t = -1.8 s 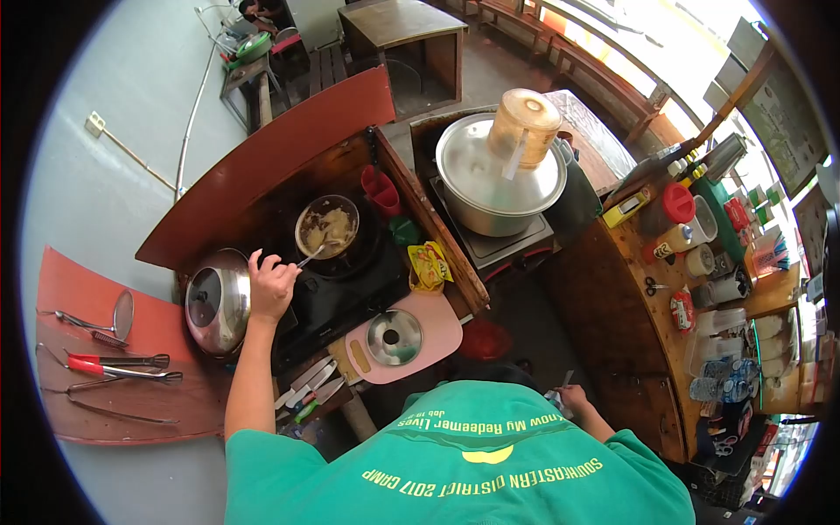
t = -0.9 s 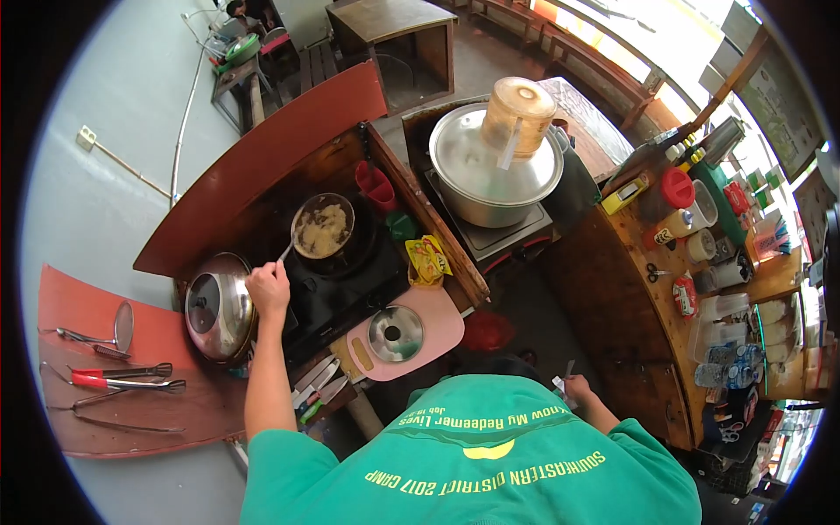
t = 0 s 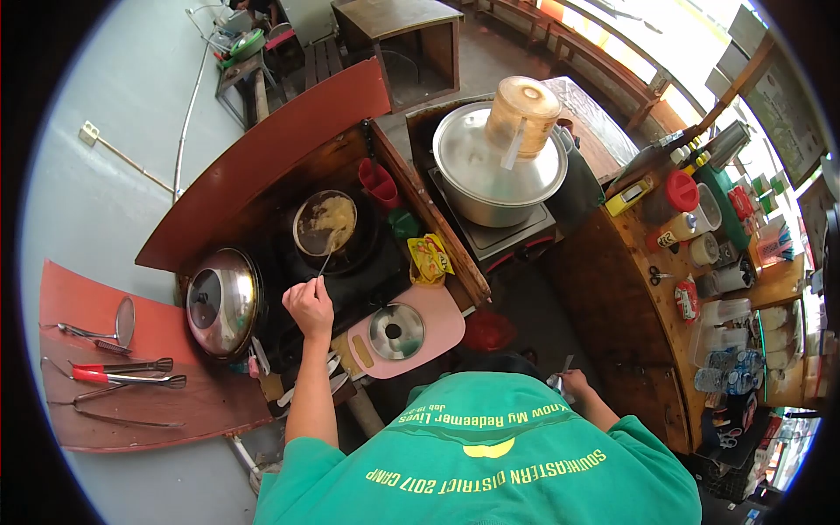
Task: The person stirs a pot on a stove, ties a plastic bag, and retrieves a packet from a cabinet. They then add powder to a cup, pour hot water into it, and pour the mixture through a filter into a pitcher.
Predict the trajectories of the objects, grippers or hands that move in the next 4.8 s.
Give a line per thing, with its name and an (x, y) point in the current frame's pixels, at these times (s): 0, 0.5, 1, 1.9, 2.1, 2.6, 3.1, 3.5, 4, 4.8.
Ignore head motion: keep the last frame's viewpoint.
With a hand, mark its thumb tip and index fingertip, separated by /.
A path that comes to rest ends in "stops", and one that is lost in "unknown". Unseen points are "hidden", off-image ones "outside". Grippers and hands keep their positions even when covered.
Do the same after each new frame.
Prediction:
metal spoon: (328, 257) (304, 251) (311, 251) (313, 248) (314, 240) (308, 244) (301, 227) (289, 232) (298, 239) (291, 231)
left hand: (321, 278)/(318, 283) (300, 269)/(298, 275) (300, 267)/(308, 270) (308, 259)/(310, 265) (307, 256)/(312, 261) (303, 249)/(302, 256) (299, 235)/(297, 245) (285, 249)/(283, 254) (287, 257)/(292, 263) (284, 253)/(284, 258)

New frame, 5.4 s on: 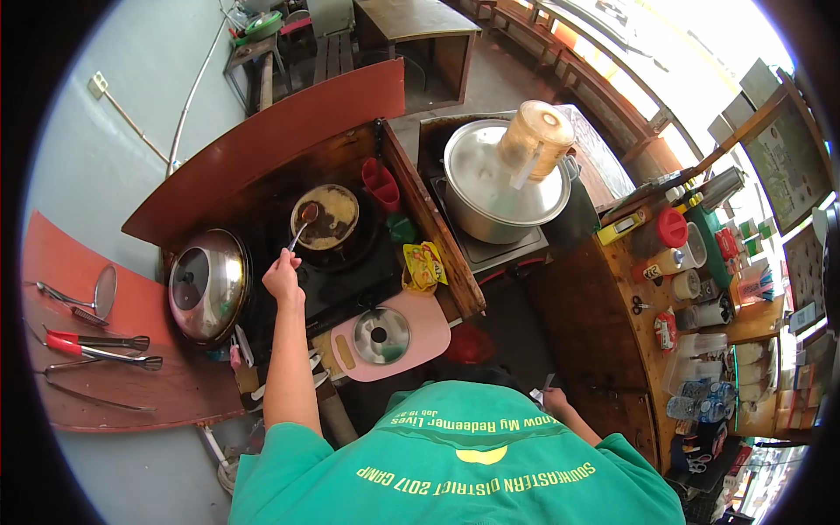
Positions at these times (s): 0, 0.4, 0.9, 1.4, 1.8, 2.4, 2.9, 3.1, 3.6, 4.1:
metal spoon: (301, 228) (297, 216) (292, 226) (287, 248) (281, 271) (297, 280) (297, 280) (297, 280) hidden hidden
clear plastic bag: (539, 394) (540, 393) (541, 392) (540, 391) (539, 386) (540, 380) (556, 353) (573, 372) (657, 432) (680, 445)
left hand: (284, 250)/(292, 254) (283, 241)/(288, 246) (290, 245)/(288, 249) (287, 277)/(287, 278) (283, 300)/(293, 298) (293, 299)/(300, 299) (469, 335)/(469, 325) (568, 376)/(576, 363) (672, 428)/(670, 426) (702, 432)/(701, 428)
right hand: (536, 391)/(538, 396) (536, 391)/(536, 396) (535, 389)/(534, 394) (534, 391)/(532, 392) (535, 387)/(535, 389) (539, 368)/(545, 370) (556, 346)/(552, 345) (572, 375)/(567, 369) (651, 434)/(647, 430) (677, 453)/(670, 452)

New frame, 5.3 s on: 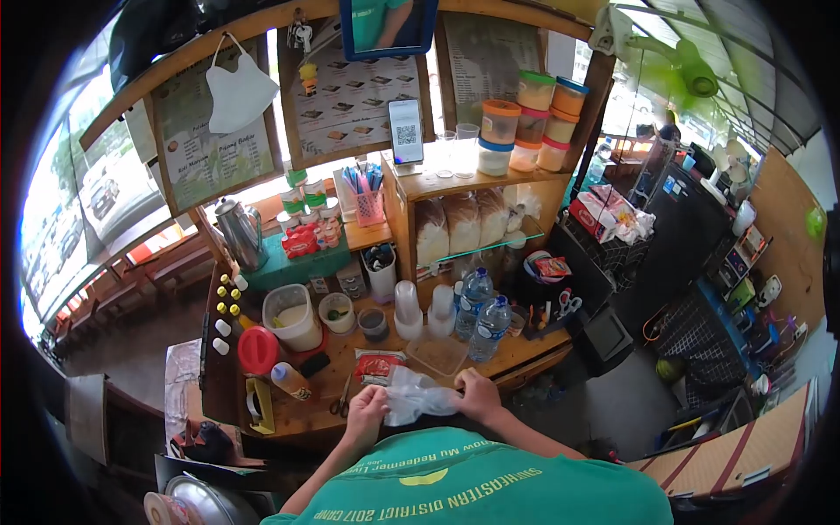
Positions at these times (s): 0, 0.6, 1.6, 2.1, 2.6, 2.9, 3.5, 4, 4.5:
clear plastic bag: (417, 396) (465, 398) (500, 398) (484, 395) (429, 396) (430, 373) (412, 330) (390, 340) (381, 368)
red and white packet: (378, 366) (378, 366) (382, 369) (378, 379) (395, 366) (400, 377) (408, 367) (381, 361) (383, 380)
left hand: (383, 389)/(389, 396) (401, 390)/(401, 396) (380, 363)/(374, 370) (375, 376)/(366, 375) (396, 383)/(379, 357) (409, 397)/(382, 368) (411, 384)/(394, 361) (369, 385)/(360, 377) (371, 380)/(370, 374)
right hand: (453, 393)/(459, 386) (483, 396)/(491, 399) (512, 399)/(519, 408) (503, 395)/(509, 389) (443, 372)/(437, 360) (428, 355)/(425, 365) (428, 340)/(419, 330) (392, 396)/(373, 381) (413, 387)/(414, 389)

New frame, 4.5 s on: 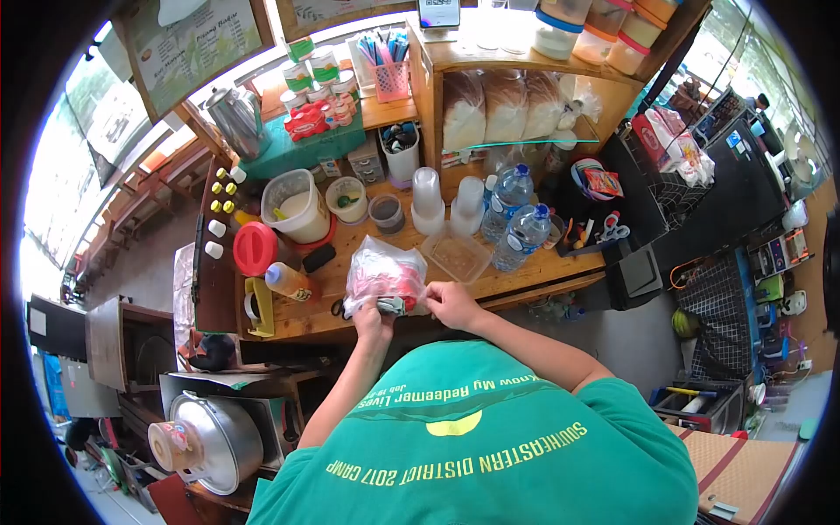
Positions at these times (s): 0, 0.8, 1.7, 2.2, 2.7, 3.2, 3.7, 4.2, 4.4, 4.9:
clear plastic bag: (386, 273) (396, 286) (393, 284) (409, 327) (414, 312) (421, 327) (399, 305) (430, 341) (425, 339) (431, 329)
red and white packet: (388, 286) (395, 290) (399, 293) (408, 339) hidden hidden hidden hidden hidden hidden
left hand: (374, 286)/(374, 278) (358, 283)/(357, 288) (344, 261)/(359, 273) (393, 291)/(419, 284) (415, 317)/(413, 296) (412, 325)/(419, 328) (421, 323)/(427, 315) (428, 348)/(436, 354) (426, 349)/(433, 357) (431, 331)/(438, 331)
right hand: (421, 301)/(422, 303) (438, 280)/(431, 281) (430, 254)/(424, 230) (406, 289)/(415, 252) (406, 295)/(405, 269) (411, 309)/(407, 282) (423, 347)/(393, 333) (418, 331)/(399, 290) (421, 338)/(406, 286) (423, 333)/(411, 278)

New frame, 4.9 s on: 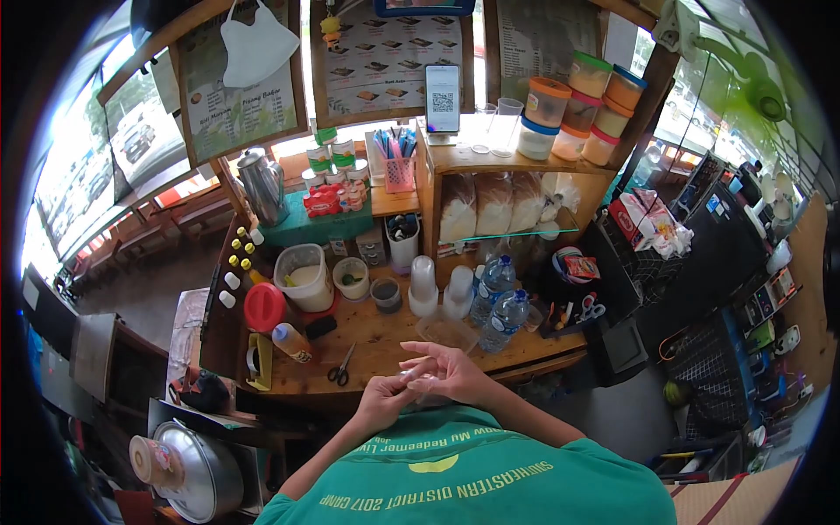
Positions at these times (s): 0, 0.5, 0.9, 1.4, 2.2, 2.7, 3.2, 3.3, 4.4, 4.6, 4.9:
clear plastic bag: (420, 386) (417, 390) (413, 395) (407, 397) (412, 355) (432, 368) (432, 364) (434, 351) (457, 327) (442, 332) (423, 344)
red and white packet: hidden hidden hidden hidden hidden (432, 382) (433, 370) (432, 361) (466, 347) (448, 349) (426, 357)
left hand: (420, 388)/(426, 390) (412, 380)/(418, 384) (415, 387)/(419, 392) (407, 382)/(416, 388) (407, 330)/(414, 331) (424, 331)/(433, 328) (411, 353)/(423, 333) (415, 334)/(420, 317) (422, 281)/(431, 270) (417, 294)/(428, 296) (381, 334)/(387, 333)
right hand: (413, 387)/(406, 344) (423, 387)/(417, 374) (420, 394)/(419, 385) (423, 394)/(422, 385) (412, 350)/(411, 338) (434, 335)/(432, 341) (445, 344)/(434, 337) (450, 342)/(435, 323) (464, 212)/(434, 228) (437, 261)/(413, 277) (446, 292)/(427, 306)

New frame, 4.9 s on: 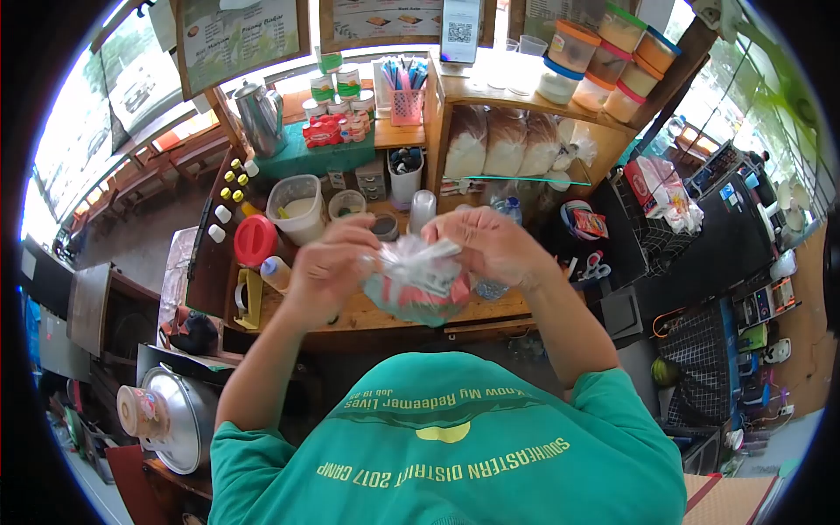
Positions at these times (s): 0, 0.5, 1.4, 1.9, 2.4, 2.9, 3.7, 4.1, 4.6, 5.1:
clear plastic bag: (417, 280) (406, 316) (417, 334) (515, 374) (559, 409) (499, 388) (382, 407) (371, 324) hidden hidden
red and white packet: (420, 295) (405, 335) (415, 345) (514, 376) (558, 412) (499, 390) (383, 409) (372, 325) hidden hidden
wooden cabinet door: (357, 339) (357, 339) (357, 339) (357, 339) (441, 304) (330, 375) (315, 410) (309, 407) (274, 433) outside
left hand: (370, 265)/(377, 264) (405, 311)/(407, 306) (416, 328)/(418, 326) (419, 367)/(411, 361) (426, 356)/(423, 360) (408, 410)/(406, 409) (333, 459)/(314, 453) (327, 461)/(312, 455) (357, 444)/(336, 444) (434, 395)/(417, 383)
right hand: (448, 222)/(426, 236) (412, 312)/(416, 310) (417, 330)/(416, 328) (520, 367)/(521, 378) (563, 402)/(566, 412) (510, 389)/(516, 399) (378, 404)/(390, 402) (367, 311)/(375, 311) (443, 398)/(438, 393) (557, 366)/(553, 369)

